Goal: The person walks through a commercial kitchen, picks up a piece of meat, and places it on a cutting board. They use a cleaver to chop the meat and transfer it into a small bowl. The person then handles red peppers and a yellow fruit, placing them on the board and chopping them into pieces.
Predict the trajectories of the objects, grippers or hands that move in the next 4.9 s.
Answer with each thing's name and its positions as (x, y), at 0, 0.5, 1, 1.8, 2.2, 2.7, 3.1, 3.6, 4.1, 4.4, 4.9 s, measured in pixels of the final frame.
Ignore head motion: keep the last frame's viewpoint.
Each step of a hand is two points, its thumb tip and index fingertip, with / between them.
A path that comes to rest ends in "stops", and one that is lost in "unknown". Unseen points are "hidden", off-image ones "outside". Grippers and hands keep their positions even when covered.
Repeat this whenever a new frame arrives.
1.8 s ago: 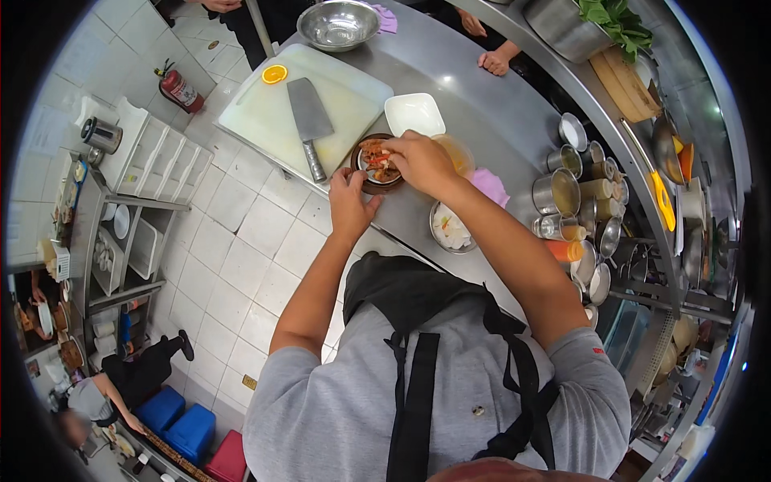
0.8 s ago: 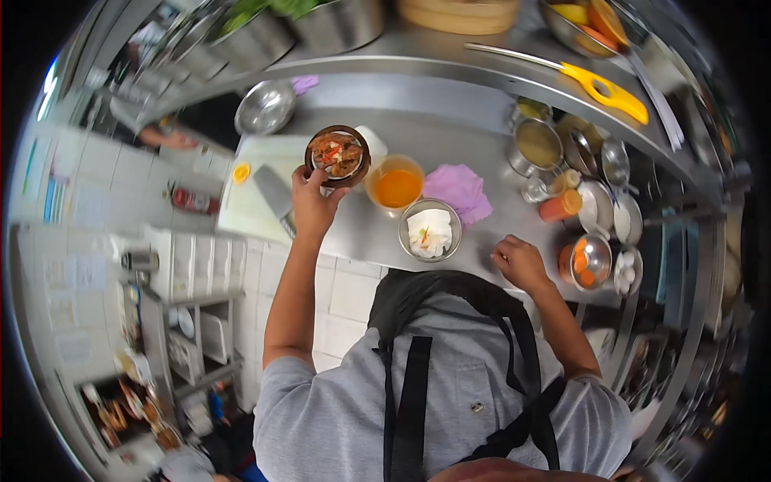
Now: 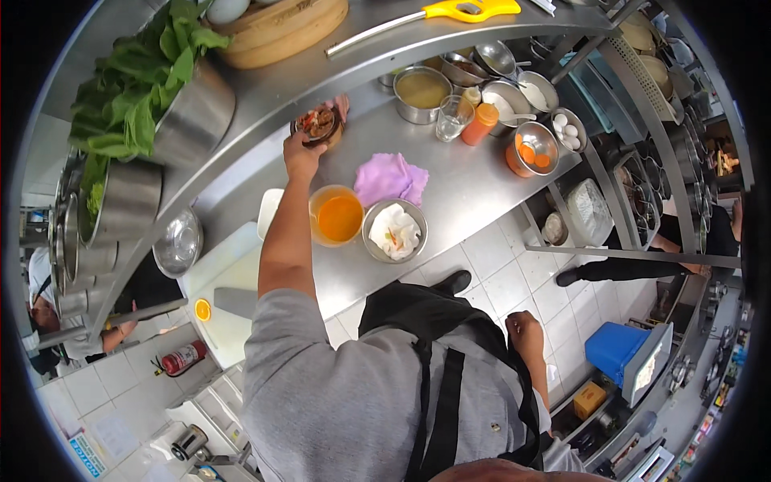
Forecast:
brown clay bowl of food: (317, 125) (300, 119) (300, 119) hidden hidden hidden hidden hidden hidden hidden hidden
left hand: (321, 149)/(306, 141) (371, 247)/(358, 237) (561, 311)/(580, 304) (656, 381)/(665, 390) (678, 373)/(687, 376) (665, 274)/(661, 262) (674, 283)/(676, 276) (686, 326)/(687, 327) (695, 335)/(697, 335) stops
right hand: (509, 319)/(510, 318) (533, 322)/(534, 319) (604, 323)/(605, 324) (521, 454)/(516, 453) (616, 372)/(613, 373) (674, 341)/(676, 347) (671, 349)/(674, 356) (680, 343)/(679, 352) (693, 320)/(691, 332) (696, 325)/(693, 332) (703, 331)/(700, 334)

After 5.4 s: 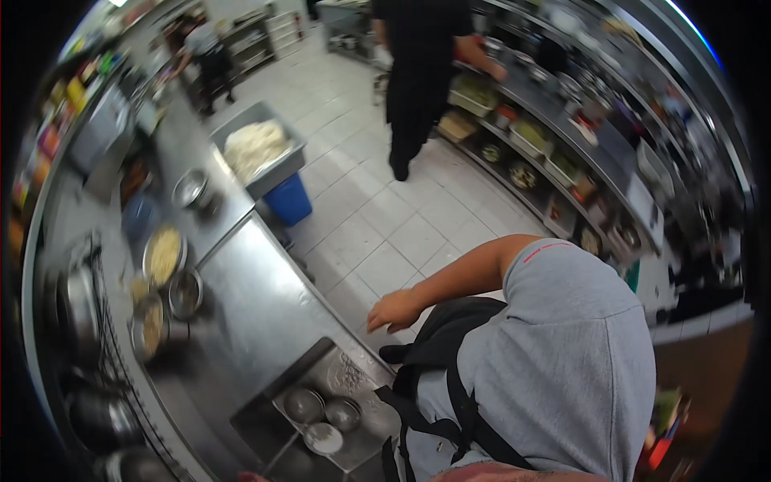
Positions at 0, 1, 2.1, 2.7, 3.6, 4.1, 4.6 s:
left hand: (253, 465)/(246, 472) (534, 273)/(527, 271) (642, 285)/(634, 282) (673, 259)/(669, 257) (689, 274)/(687, 273) (702, 306)/(700, 305) (706, 314)/(705, 313)
right hand: (391, 336)/(369, 331) (619, 329)/(618, 329) (683, 288)/(681, 290) (680, 297)/(677, 301) (691, 304)/(688, 308) (707, 338)/(704, 339) (712, 380)/(710, 381)

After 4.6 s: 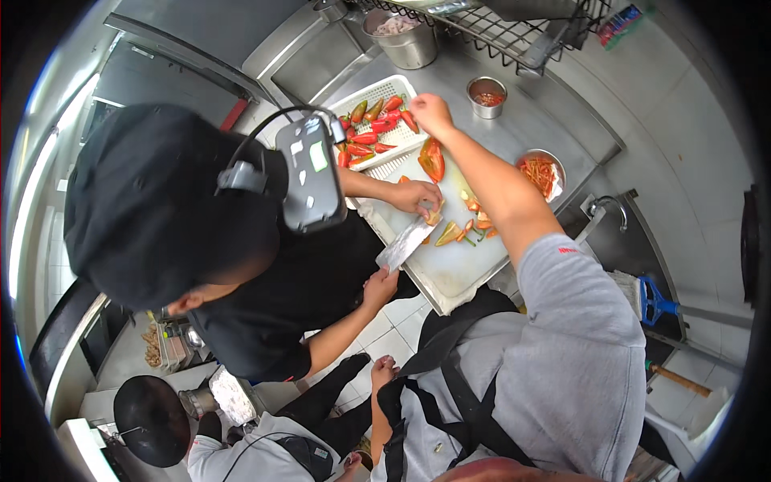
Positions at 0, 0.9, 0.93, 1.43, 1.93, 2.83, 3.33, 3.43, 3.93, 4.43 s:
bright red pepper: hidden hidden hidden hidden (365, 128) (522, 428) (556, 474) (566, 476) (607, 458) (662, 436)
darker red pepper: hidden hidden hidden hidden hidden (520, 413) (569, 423) (575, 424) hidden hidden
left hand: (389, 350)/(391, 351) (389, 300)/(386, 306) (389, 300)/(386, 306) (394, 302)/(399, 301) (398, 291)/(404, 293) (535, 401)/(540, 400) (571, 429)/(557, 426) (576, 432)/(568, 427) (613, 437)/(611, 433) (676, 426)/(673, 421)
right hand: (406, 111)/(408, 112) (362, 122)/(365, 119) (365, 122)/(367, 119) (361, 157)/(362, 153) (364, 142)/(367, 128) (531, 420)/(526, 410) (569, 471)/(561, 464) (579, 472)/(569, 468) (606, 459)/(603, 456) (660, 436)/(663, 433)

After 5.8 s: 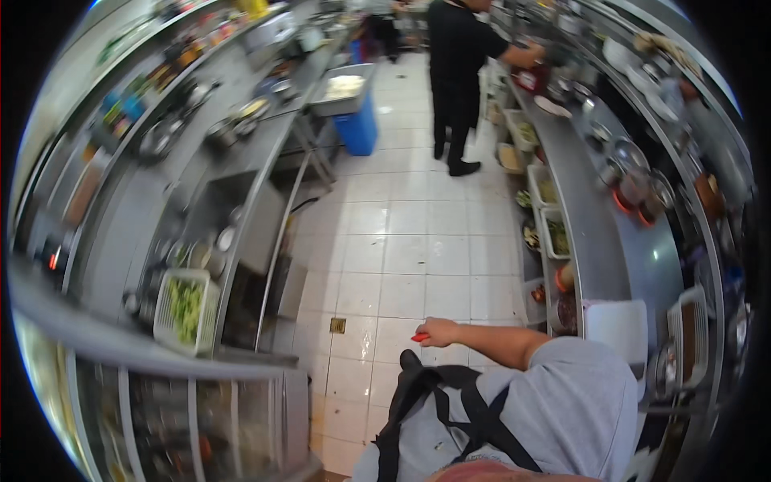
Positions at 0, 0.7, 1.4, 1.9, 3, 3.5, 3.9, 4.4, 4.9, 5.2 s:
bright red pepper: (420, 336) (425, 197) (424, 125) (419, 65) (434, 25) (487, 34) (514, 31) stops
darker red pepper: hidden hidden (347, 130) (370, 77) (405, 59) (446, 34) (499, 25) (516, 31) stops
left hand: (385, 416)/(385, 428) (351, 256)/(347, 271) (350, 121)/(351, 131) (370, 71)/(376, 75) (408, 55)/(409, 57) (450, 34)/(449, 34) (498, 24)/(500, 25) (507, 24)/(510, 26) (492, 15)/(488, 19) (514, 18)/(517, 20)
right hand: (422, 347)/(421, 338) (461, 257)/(473, 262) (419, 129)/(424, 136) (419, 65)/(419, 68) (432, 26)/(430, 28) (484, 36)/(487, 37) (514, 34)/(518, 35) (496, 35)/(498, 40) (497, 26)/(498, 30) (504, 26)/(509, 26)

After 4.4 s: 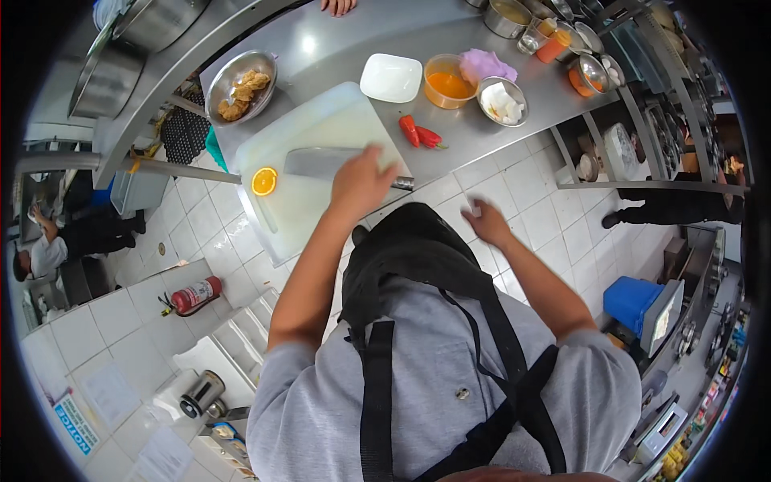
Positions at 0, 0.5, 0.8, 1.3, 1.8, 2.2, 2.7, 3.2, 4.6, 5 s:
steel cleaver: (328, 163) (328, 163) (336, 162) (375, 166) (383, 160) (372, 169) (323, 149) (356, 174) (345, 169) (346, 172)
fried meat piece: (243, 93) (243, 93) (243, 93) (248, 93) (323, 156) (340, 174) (339, 175) (343, 173) stops
left hand: (398, 168)/(380, 156) (328, 277)/(335, 293) (265, 152)/(256, 145) (244, 109)/(226, 93) (312, 170)/(304, 148) (336, 192)/(324, 166) (340, 189)/(325, 171) (342, 189)/(327, 174) (334, 188)/(326, 172) (334, 190)/(327, 175)
right hand: (461, 213)/(474, 199) (435, 219)/(443, 208) (395, 190)/(381, 165) (424, 222)/(423, 203) (422, 203)/(429, 194) (430, 201)/(434, 191) (368, 179)/(373, 168) (412, 202)/(416, 192) (393, 198)/(395, 190) (391, 203)/(394, 194)

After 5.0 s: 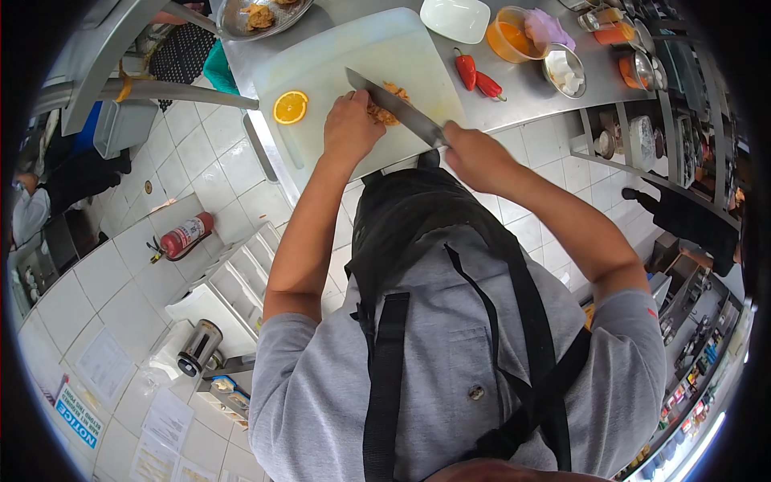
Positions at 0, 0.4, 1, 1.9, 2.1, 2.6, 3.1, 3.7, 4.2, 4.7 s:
steel cleaver: (398, 107) (396, 79) (437, 103) (474, 91) (460, 86) (428, 101) (366, 71) (386, 96) (446, 90) (444, 98)
fried meat piece: (387, 105) (384, 108) (404, 74) (457, 13) stops
fried meat piece: outside outside outside (309, 7) (316, 11) (387, 101) (388, 104) (391, 101) (389, 100) (419, 60)
left hand: (375, 126)/(369, 107) (370, 133)/(370, 99) (396, 90)/(408, 53) (293, 3)/outside (324, 34)/(313, 10) (383, 124)/(374, 90) (381, 127)/(373, 99) (386, 125)/(373, 101) (383, 126)/(375, 89) (409, 80)/(415, 45)
right hand: (447, 150)/(450, 140) (448, 132)/(450, 119) (463, 155)/(453, 148) (523, 157)/(510, 150) (507, 148)/(499, 146) (486, 151)/(483, 142) (416, 122)/(419, 111) (435, 147)/(442, 137) (485, 148)/(479, 138) (474, 146)/(463, 141)

